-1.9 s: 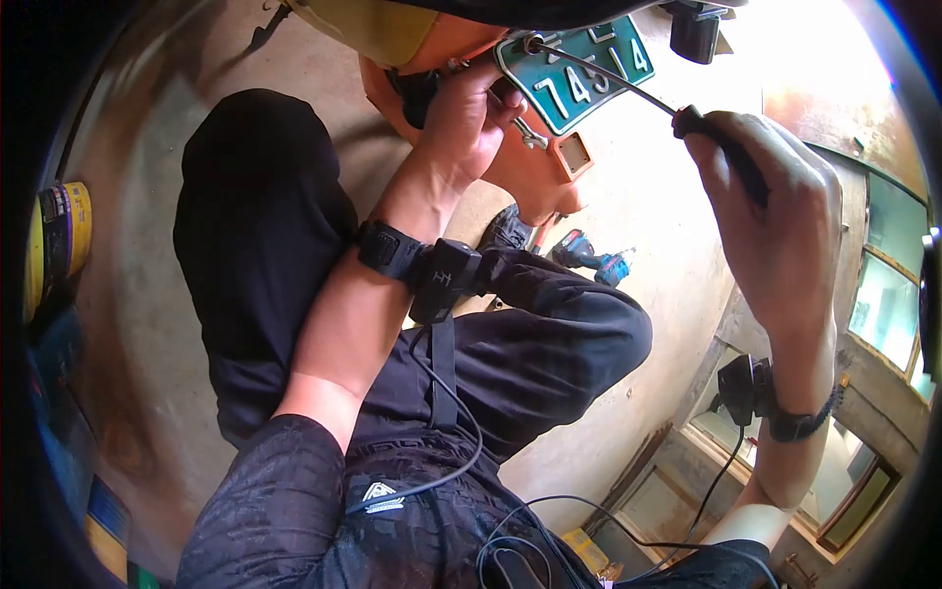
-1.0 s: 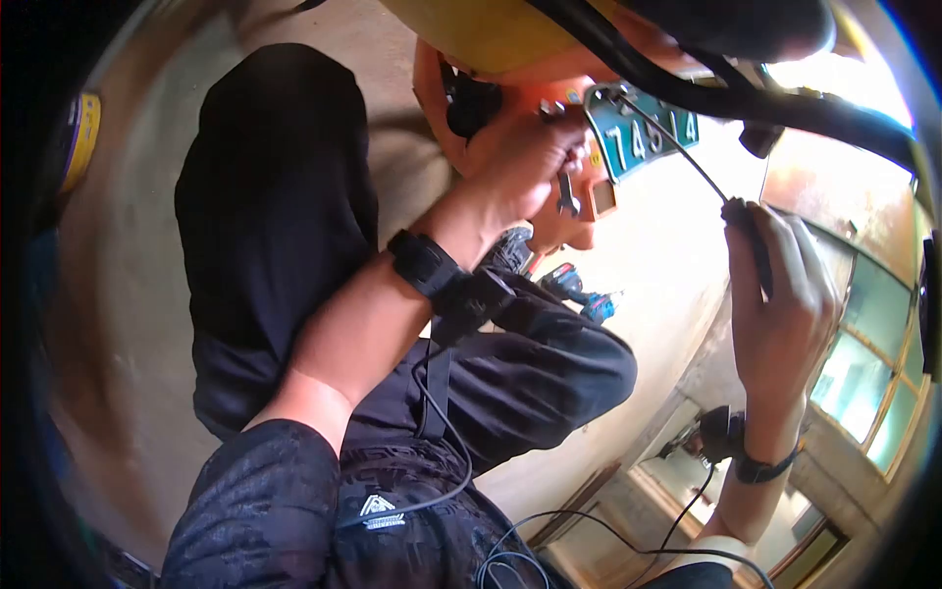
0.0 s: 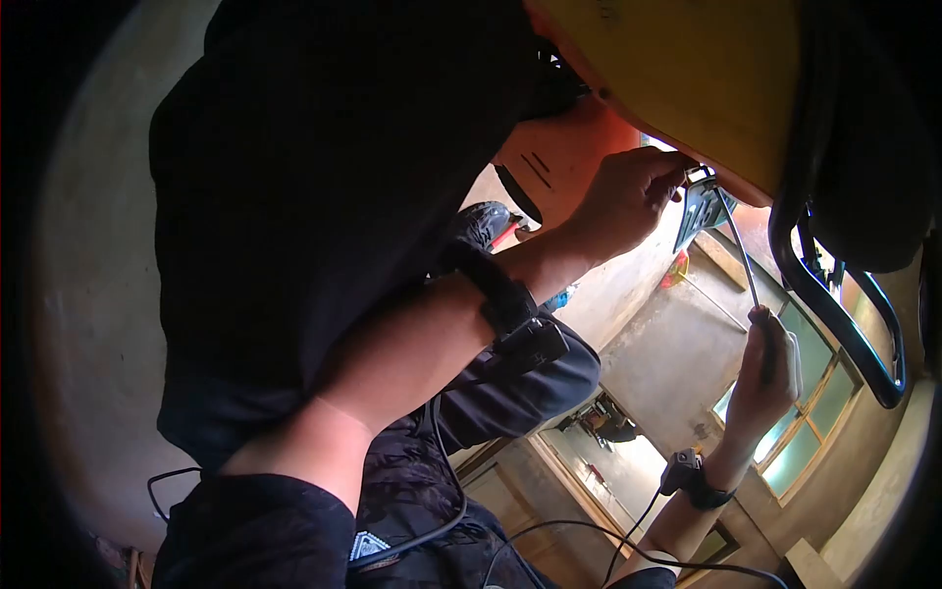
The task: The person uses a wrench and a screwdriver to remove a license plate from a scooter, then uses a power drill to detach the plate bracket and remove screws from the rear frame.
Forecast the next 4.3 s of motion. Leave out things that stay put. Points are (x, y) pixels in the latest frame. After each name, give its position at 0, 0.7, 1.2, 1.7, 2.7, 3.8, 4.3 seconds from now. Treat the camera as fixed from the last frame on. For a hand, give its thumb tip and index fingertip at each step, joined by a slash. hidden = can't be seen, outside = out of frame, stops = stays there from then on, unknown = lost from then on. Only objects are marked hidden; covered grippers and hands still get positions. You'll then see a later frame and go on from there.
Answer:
red and black screwdriver: (755, 302) (759, 310) (752, 315) (754, 313) (764, 318) (770, 318) (776, 322)
right hand: (758, 329)/(764, 314) (769, 324)/(764, 317) (763, 327)/(749, 323) (756, 331)/(764, 318) (764, 335)/(783, 319) (785, 362)/(804, 347) (790, 373)/(818, 361)

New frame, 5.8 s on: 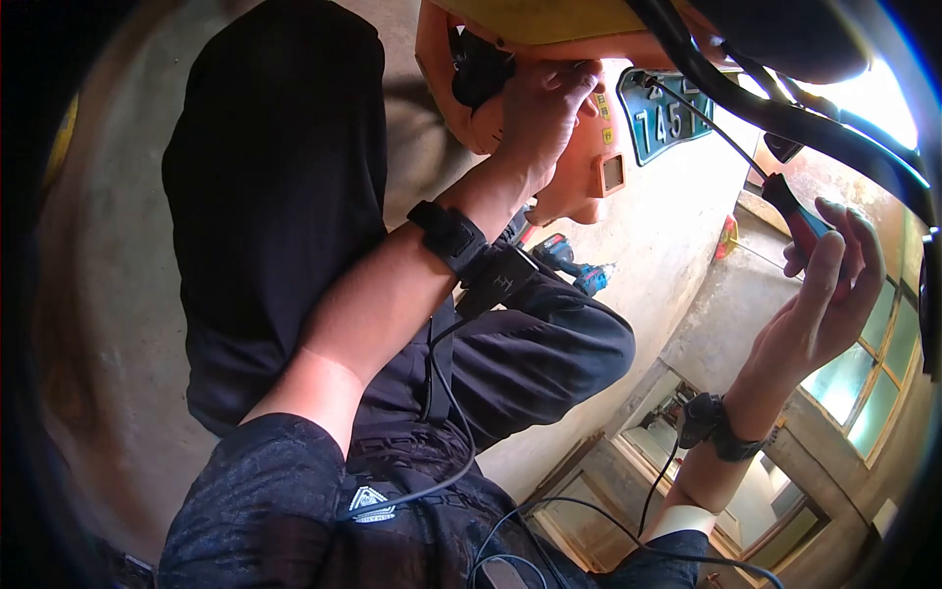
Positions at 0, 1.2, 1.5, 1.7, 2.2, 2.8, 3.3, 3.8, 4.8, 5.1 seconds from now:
small steel wrench: hidden (571, 150) (569, 86) (580, 148) (594, 138) (605, 145) (610, 151) (606, 156) (614, 157) (614, 162)
left hand: (594, 65)/(604, 81) (608, 72)/(608, 75) (618, 73)/(614, 72) (623, 75)/(623, 79) (622, 69)/(618, 79) (623, 74)/(619, 81) (624, 78)/(624, 80) (621, 74)/(615, 71) stops
right hand: (834, 234)/(852, 213) (834, 228)/(831, 208) (842, 224)/(838, 207) (843, 226)/(838, 208) (844, 228)/(842, 210) stops

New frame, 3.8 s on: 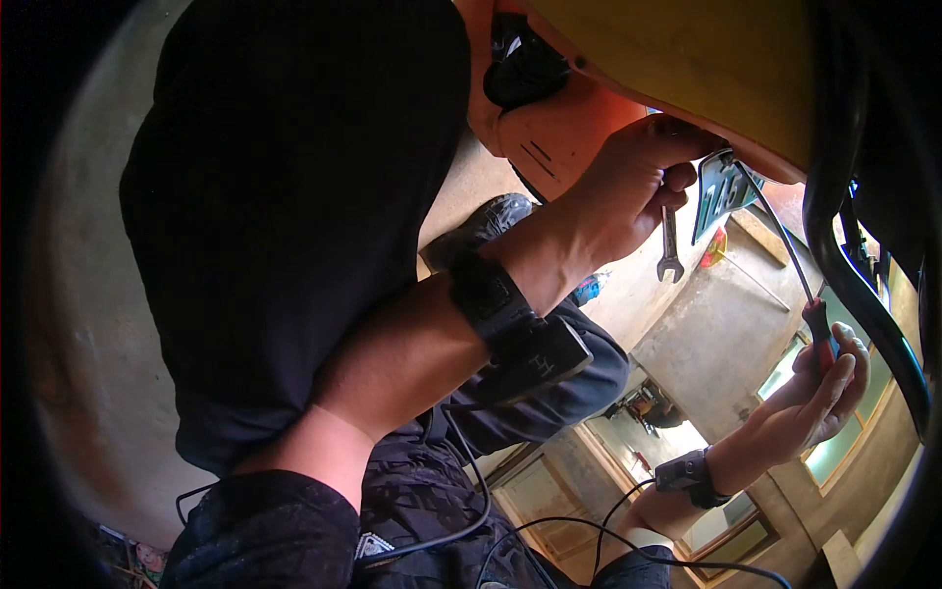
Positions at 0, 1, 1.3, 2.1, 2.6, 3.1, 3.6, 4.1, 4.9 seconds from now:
red and black screwdriver: (814, 309) (812, 309) (812, 309) (821, 342) (821, 392) (817, 394) (818, 392) (817, 397) (817, 429)
small steel wrench: (668, 231) (675, 233) (674, 238) (673, 235) (657, 214) (642, 197) (656, 207) stops
left hand: (710, 148)/(702, 139) (708, 145)/(707, 141) (710, 147)/(707, 144) (714, 149)/(712, 148) (693, 132)/(695, 137) (685, 121)/(673, 127) (703, 129)/(689, 142) stops
right hand: (853, 361)/(855, 339) (851, 361)/(857, 343) (850, 362)/(856, 343) (829, 380)/(847, 369) (807, 388)/(826, 398) (794, 394)/(815, 408) (804, 391)/(833, 395) (810, 394)/(828, 400) (823, 420)/(822, 432)

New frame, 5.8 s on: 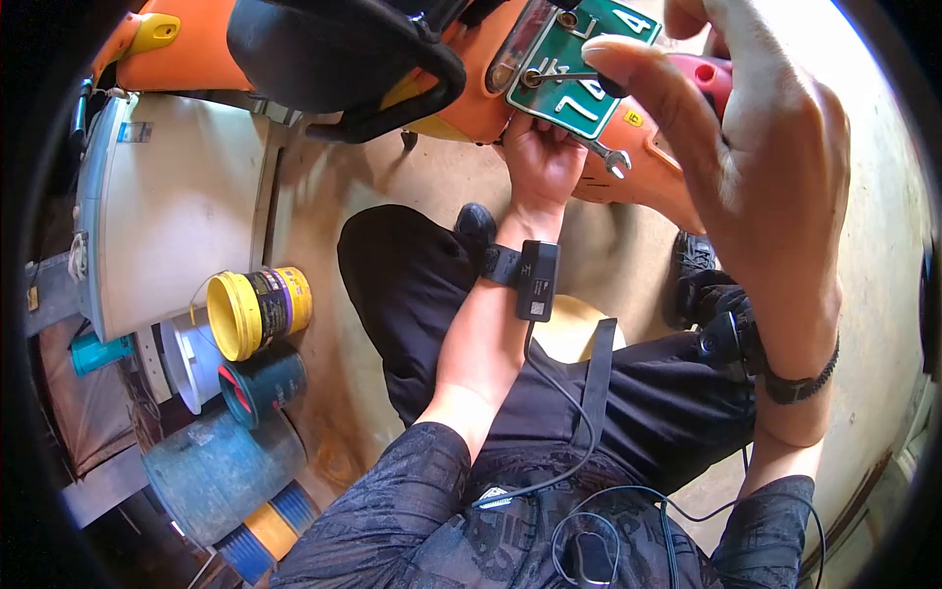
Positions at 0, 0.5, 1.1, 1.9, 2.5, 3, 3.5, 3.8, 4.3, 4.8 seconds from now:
red and black screwdriver: (614, 82) (666, 82) (646, 79) (620, 76) (569, 84) (577, 88) (577, 92) (561, 98) (571, 95) (576, 95)
left hand: (534, 89)/(531, 104) (549, 92)/(548, 105) (758, 200)/(754, 206) (549, 91)/(552, 94) (529, 89)/(525, 103) stops
right hand: (665, 41)/(684, 52) (651, 42)/(694, 51) (658, 129)/(683, 83) (661, 95)/(658, 13) (618, 90)/(622, 33) (598, 76)/(646, 32) (618, 90)/(633, 47) (618, 118)/(612, 45) (598, 101)/(623, 44) (615, 121)/(641, 57)

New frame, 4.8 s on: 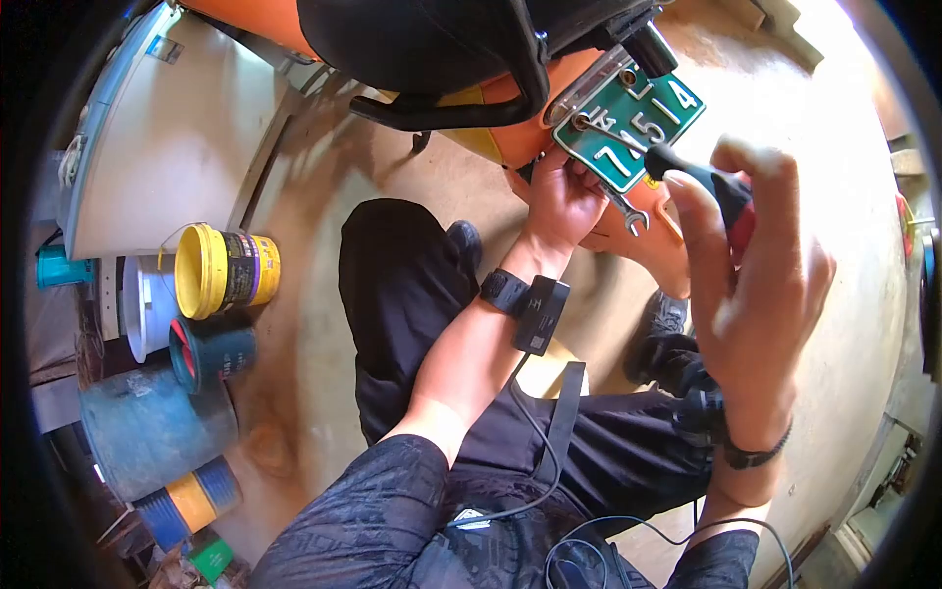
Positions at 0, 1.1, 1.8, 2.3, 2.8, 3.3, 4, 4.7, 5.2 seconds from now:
red and black screwdriver: (661, 162) (661, 173) (645, 163) (670, 162) (678, 163) (697, 173) (718, 178) (699, 173) (685, 169)
left hand: (574, 130)/(570, 145) (575, 132)/(567, 142) (574, 134)/(562, 150) (576, 134)/(564, 150) (586, 138)/(571, 153) (578, 135)/(570, 145) (637, 160)/(648, 142) (639, 152)/(653, 142) (573, 130)/(581, 130)
right hand: (685, 193)/(722, 150) (698, 222)/(720, 156) (682, 181)/(702, 149) (700, 156)/(734, 149) (696, 175)/(733, 156) (701, 192)/(736, 158) (726, 223)/(753, 179) (700, 199)/(739, 196) (710, 176)/(734, 165)

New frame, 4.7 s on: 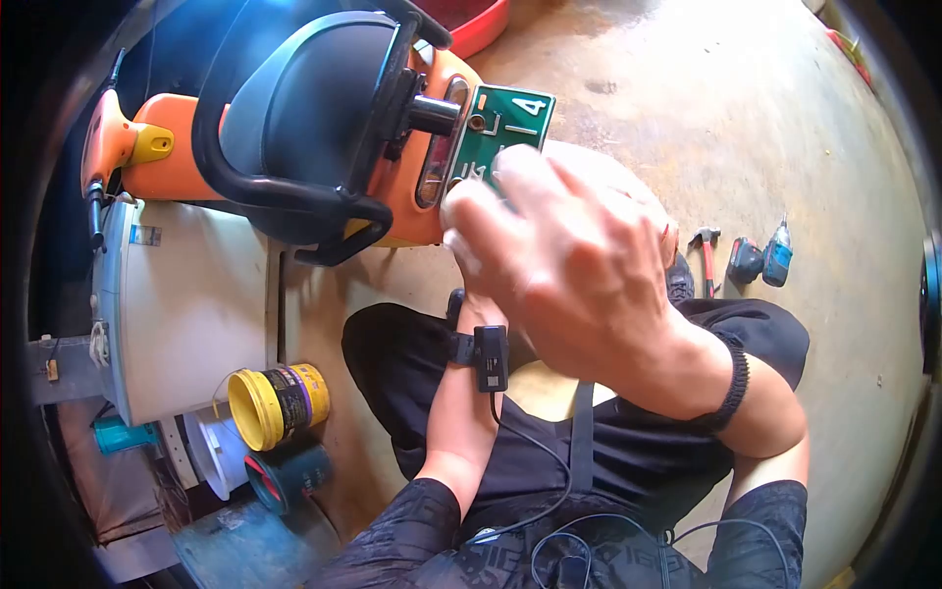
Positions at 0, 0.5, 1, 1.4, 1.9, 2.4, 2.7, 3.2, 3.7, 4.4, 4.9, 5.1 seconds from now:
red and black screwdriver: (463, 213) (454, 218) (450, 228) (448, 225) (444, 237) (453, 224) (422, 236) (436, 211) (422, 220) (448, 203) (450, 201) (468, 193)
small steel wrench: hidden (529, 230) (519, 231) (520, 231) (518, 233) (520, 232) (523, 229) (520, 229) (505, 241) (505, 241) (514, 235) (512, 234)
left hand: (494, 188)/(507, 169) (459, 191)/(467, 186) (459, 194)/(455, 203) (460, 194)/(457, 194) (459, 193)/(456, 203) (461, 192)/(458, 196) (464, 191)/(460, 193) (462, 197)/(463, 187) (450, 204)/(448, 199) (451, 200)/(451, 187) (456, 197)/(460, 181) (459, 196)/(459, 182)
right hand: (480, 230)/(500, 207) (474, 208)/(481, 187) (461, 223)/(480, 184) (461, 218)/(482, 188) (482, 253)/(457, 222) (479, 247)/(466, 205) (449, 253)/(422, 217) (434, 211)/(444, 189) (443, 226)/(412, 202) (439, 214)/(453, 176) (451, 199)/(442, 175) (448, 180)/(471, 175)

